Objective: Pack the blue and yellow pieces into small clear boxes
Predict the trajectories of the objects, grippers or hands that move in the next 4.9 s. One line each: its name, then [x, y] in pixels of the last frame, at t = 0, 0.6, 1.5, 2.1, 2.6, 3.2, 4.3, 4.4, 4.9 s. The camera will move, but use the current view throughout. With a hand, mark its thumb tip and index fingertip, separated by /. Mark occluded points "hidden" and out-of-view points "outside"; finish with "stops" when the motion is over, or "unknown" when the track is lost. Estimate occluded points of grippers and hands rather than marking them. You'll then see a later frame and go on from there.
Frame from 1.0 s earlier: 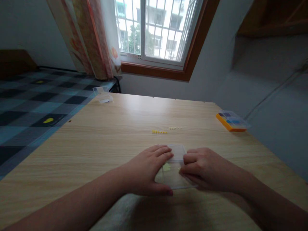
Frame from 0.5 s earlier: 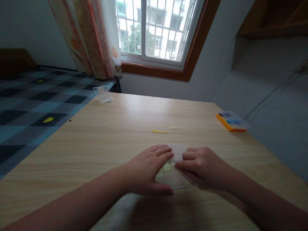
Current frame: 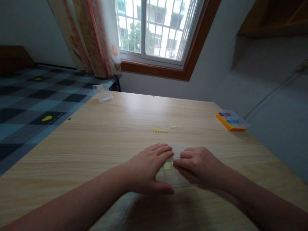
right hand: [179, 167]/[182, 172] [179, 168]/[180, 173] [178, 167]/[179, 173] [176, 169]/[180, 175] [178, 168]/[180, 175] [176, 169]/[180, 175] [177, 168]/[182, 176] [177, 172]/[181, 179] [178, 177]/[176, 182]

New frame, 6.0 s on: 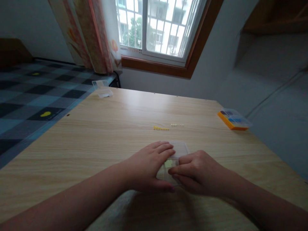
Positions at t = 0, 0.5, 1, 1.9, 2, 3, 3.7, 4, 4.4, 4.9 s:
small pale yellow piece: [172, 125] [172, 125] [172, 125] [172, 125] [172, 125] [172, 125] [178, 128] [185, 136] [178, 169] [179, 172]
right hand: [178, 176]/[176, 181] [178, 174]/[180, 182] [182, 167]/[184, 175] [181, 167]/[184, 174] [184, 162]/[183, 168] [182, 130]/[176, 127] [181, 131]/[178, 130] [187, 138]/[184, 140] [181, 172]/[179, 176] [184, 173]/[182, 177]

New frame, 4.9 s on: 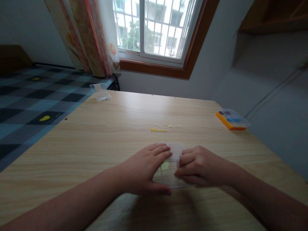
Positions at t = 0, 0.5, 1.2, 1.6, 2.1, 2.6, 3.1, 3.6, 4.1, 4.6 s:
small pale yellow piece: [175, 175] [169, 170] [169, 170] [169, 169] hidden hidden hidden hidden hidden hidden
small pale yellow piece: [170, 127] [170, 127] [170, 127] [170, 127] [170, 127] [169, 126] [178, 161] [176, 171] [176, 171] [171, 166]
right hand: [181, 175]/[179, 180] [178, 173]/[174, 176] [177, 172]/[176, 176] [176, 171]/[176, 176] [181, 128]/[177, 127] [170, 126]/[169, 126] [181, 158]/[179, 159] [177, 173]/[180, 174] [181, 172]/[180, 177] [178, 168]/[175, 173]

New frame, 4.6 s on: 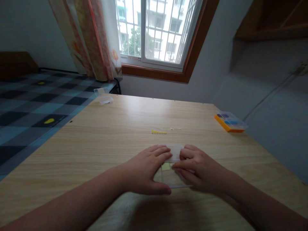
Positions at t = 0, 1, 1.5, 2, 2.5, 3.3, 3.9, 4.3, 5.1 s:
small pale yellow piece: [172, 129] [172, 129] [172, 129] [172, 129] [175, 134] [177, 173] [171, 167] stops
right hand: [178, 169]/[175, 174] [176, 168]/[179, 176] [183, 158]/[179, 161] [179, 133]/[173, 127] [177, 136]/[176, 135] [180, 172]/[180, 177] [175, 168]/[177, 172] [177, 170]/[177, 174] [177, 169]/[180, 175]

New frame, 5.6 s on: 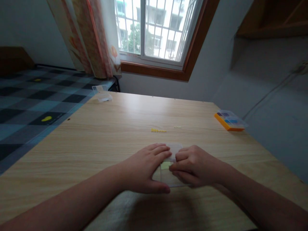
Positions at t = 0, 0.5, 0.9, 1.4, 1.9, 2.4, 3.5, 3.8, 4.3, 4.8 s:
small pale yellow piece: [174, 127] [174, 127] [174, 127] [174, 129] [176, 131] [175, 131] [174, 171] [172, 171] [170, 169] [171, 168]
right hand: [177, 172]/[174, 175] [190, 132]/[185, 132] [181, 132]/[175, 124] [179, 133]/[173, 130] [179, 134]/[175, 132] [178, 134]/[174, 131] [179, 170]/[176, 175] stops

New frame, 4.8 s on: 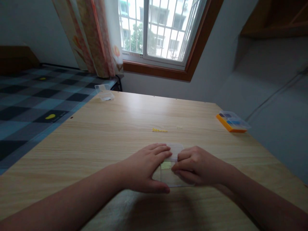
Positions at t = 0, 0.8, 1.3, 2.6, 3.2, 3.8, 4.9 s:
small pale yellow piece: [178, 127] [178, 127] [178, 127] [173, 168] [175, 171] [171, 167] [172, 167]
right hand: [179, 171]/[177, 176] [177, 172]/[176, 176] [188, 129]/[184, 122] [180, 169]/[181, 175] [182, 172]/[179, 177] [178, 169]/[175, 174] [179, 169]/[177, 174]

